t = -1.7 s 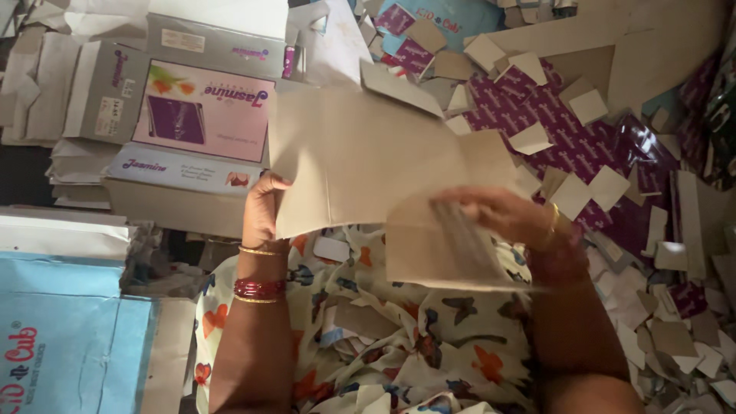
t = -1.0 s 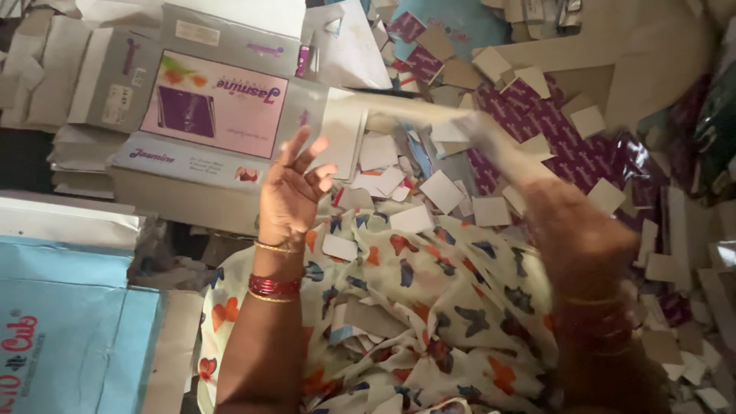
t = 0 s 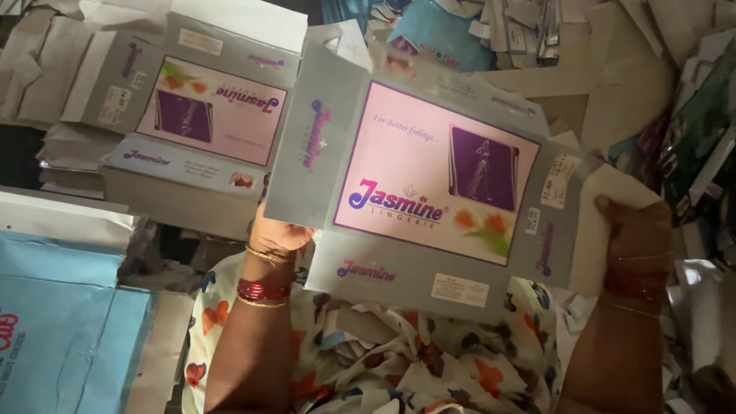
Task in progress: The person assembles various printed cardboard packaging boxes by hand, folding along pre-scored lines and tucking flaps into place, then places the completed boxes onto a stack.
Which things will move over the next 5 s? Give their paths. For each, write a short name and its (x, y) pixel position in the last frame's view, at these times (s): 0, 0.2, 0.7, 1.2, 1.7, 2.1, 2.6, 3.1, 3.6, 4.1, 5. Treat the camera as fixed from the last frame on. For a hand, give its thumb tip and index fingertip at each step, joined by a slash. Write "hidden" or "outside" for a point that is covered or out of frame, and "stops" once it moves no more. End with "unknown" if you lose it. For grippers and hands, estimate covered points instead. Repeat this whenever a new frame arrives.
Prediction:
grey and pink Jasmine box: (437, 175) (456, 187) (463, 134) (440, 176) (430, 185) (425, 180) (242, 47) (210, 54) (196, 68) (217, 85) (202, 84)
left hand: (285, 176)/(314, 163) (300, 180)/(299, 151) (314, 172)/(314, 149) (350, 214)/(341, 199) (331, 182)/(325, 169) (349, 202)/(288, 148) (170, 124)/(58, 81) (123, 124)/(47, 84) (233, 167)/(178, 130) (230, 169)/(190, 136) (202, 159)/(148, 134)
right hand: (601, 200)/(605, 194) (613, 206)/(615, 194) (603, 201)/(609, 191) (587, 205)/(596, 199) (580, 218)/(589, 221) (567, 210)/(577, 206) (432, 94)/(440, 87) (386, 80)/(387, 72) (351, 102)/(350, 94) (361, 119)/(365, 117) (352, 124)/(361, 115)

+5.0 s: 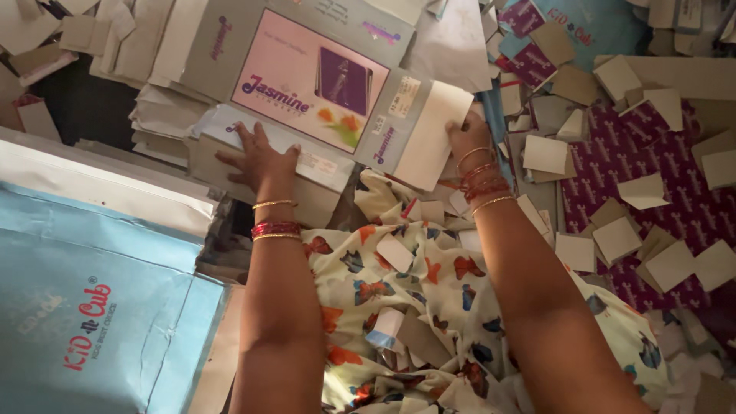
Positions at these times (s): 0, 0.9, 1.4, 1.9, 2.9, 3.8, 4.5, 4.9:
grey and pink Jasmine box: (311, 80) (306, 63) (302, 58) (308, 71) (317, 84) stops
purple patterned Jasmine box: (638, 195) (638, 195) (638, 195) (638, 195) (638, 195) (641, 214) (706, 134) outside
left hand: (297, 149)/(254, 121) (313, 148)/(277, 113) (316, 145)/(277, 111) (312, 155)/(273, 121) (411, 210)/(416, 185) (419, 192)/(419, 176) outside/(473, 405) outside
right hand: (446, 124)/(456, 114) (424, 143)/(450, 102) (432, 138)/(446, 100) (460, 144)/(471, 116) (569, 182)/(594, 159) (699, 267)/(692, 241) outside outside

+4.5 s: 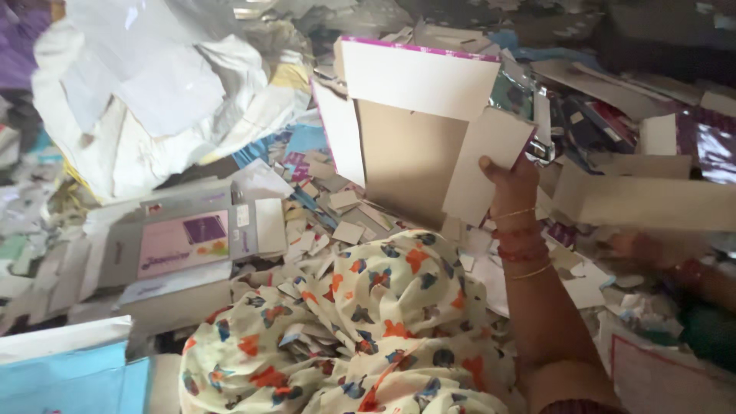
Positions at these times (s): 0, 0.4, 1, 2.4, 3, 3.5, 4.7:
purple patterned Jasmine box: (414, 144) (416, 143) (442, 197) (396, 272) (394, 252) (425, 256) (406, 229)
left hand: (336, 355)/(328, 337) (366, 380)/(349, 360) (362, 326)/(336, 283) (339, 375)/(344, 320) (331, 364)/(331, 310) (358, 369)/(360, 310) (308, 293)/(306, 292)
right hand: (485, 160)/(493, 141) (530, 170)/(541, 148) (548, 255)/(566, 227) (548, 283)/(553, 260) (505, 312)/(496, 308) (469, 365)/(466, 313) (538, 346)/(523, 339)

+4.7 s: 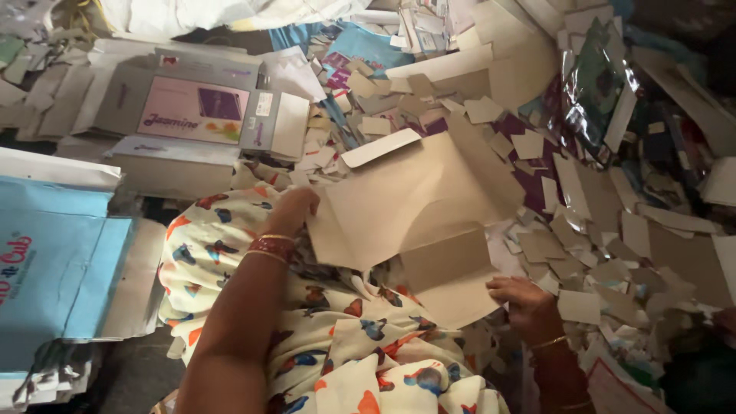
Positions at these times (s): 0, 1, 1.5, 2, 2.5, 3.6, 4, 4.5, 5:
purple patterned Jasmine box: (414, 201) (430, 222) (454, 232) (490, 243) (429, 220) (416, 241) (415, 203) (397, 154) (453, 96)
left hand: (314, 210)/(313, 209) (388, 266)/(394, 261) (388, 277)/(396, 267) (363, 204)/(389, 204) (340, 227)/(349, 212) (339, 236)/(346, 223) (305, 214)/(307, 199) (273, 167)/(285, 155) (242, 147)/(269, 118)
right hand: (502, 301)/(491, 291) (404, 129)/(424, 103) (379, 174)/(389, 141) (453, 197)/(449, 174) (443, 250)/(431, 239) (419, 201)/(410, 191) (484, 324)/(468, 293) (549, 240)/(549, 218) (583, 171)/(600, 159)

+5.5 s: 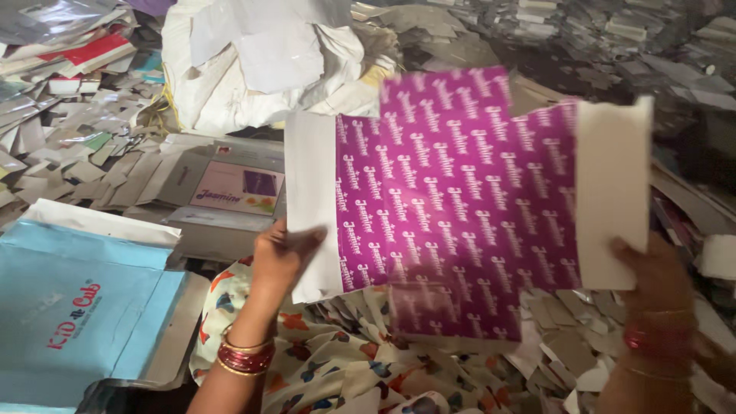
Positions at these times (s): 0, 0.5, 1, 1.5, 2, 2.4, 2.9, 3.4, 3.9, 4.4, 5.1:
purple patterned Jasmine box: (457, 201) (422, 232) (433, 274) (471, 310) (459, 299) (417, 229) (272, 168) (261, 181) (259, 185) (252, 183) (242, 180)
left hand: (322, 236)/(319, 223) (322, 263)/(328, 255) (366, 315)/(368, 310) (360, 270)/(381, 288) (353, 267)/(354, 262) (306, 216)/(307, 217) (235, 187)/(208, 170) (244, 219)/(205, 218) (260, 226)/(218, 251) (248, 225)/(215, 245) (260, 223)/(235, 228)
right hand: (600, 243)/(609, 237) (506, 300)/(501, 290) (530, 325)/(539, 321) (601, 342)/(614, 341) (585, 296)/(599, 297) (465, 198)/(475, 199) (362, 193)/(369, 193) (345, 194)/(350, 193) (336, 206)/(347, 199) (335, 209)/(352, 193) (362, 213)/(358, 203)

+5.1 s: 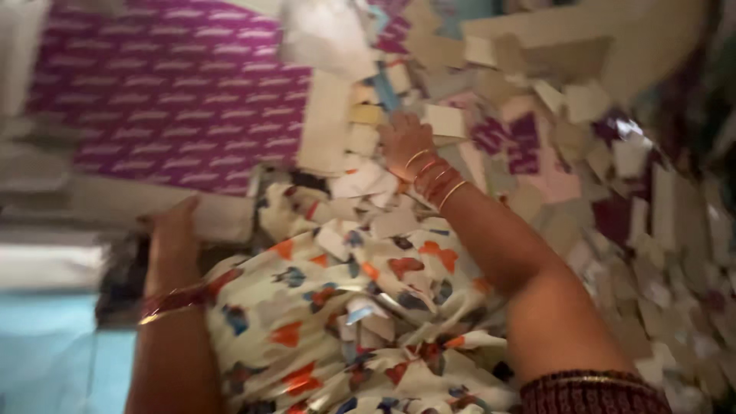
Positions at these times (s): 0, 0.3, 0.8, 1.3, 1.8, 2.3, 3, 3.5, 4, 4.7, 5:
purple patterned Jasmine box: (173, 98) (212, 88) stops
grey and pink Jasmine box: (529, 159) (529, 159) (529, 159) (532, 153) (575, 135) (608, 79) (644, 78) (596, 218) (463, 287) (435, 272) (433, 270)
left hand: (229, 174)/(187, 176) (221, 174)/(183, 160) (366, 231)/(358, 204) (353, 232)/(350, 212) (357, 229)/(350, 206) (345, 217)/(339, 202) outside outside outside/(519, 381) (450, 385)/(469, 371) (449, 389)/(469, 375)
right hand: (393, 152)/(386, 131) (492, 152)/(515, 127) (536, 143)/(559, 132) (584, 179)/(593, 198) (638, 143)/(660, 137) (647, 158)/(644, 134) outside (728, 344)/outside (512, 385)/(504, 384) (524, 368)/(531, 347) (512, 348)/(551, 315)

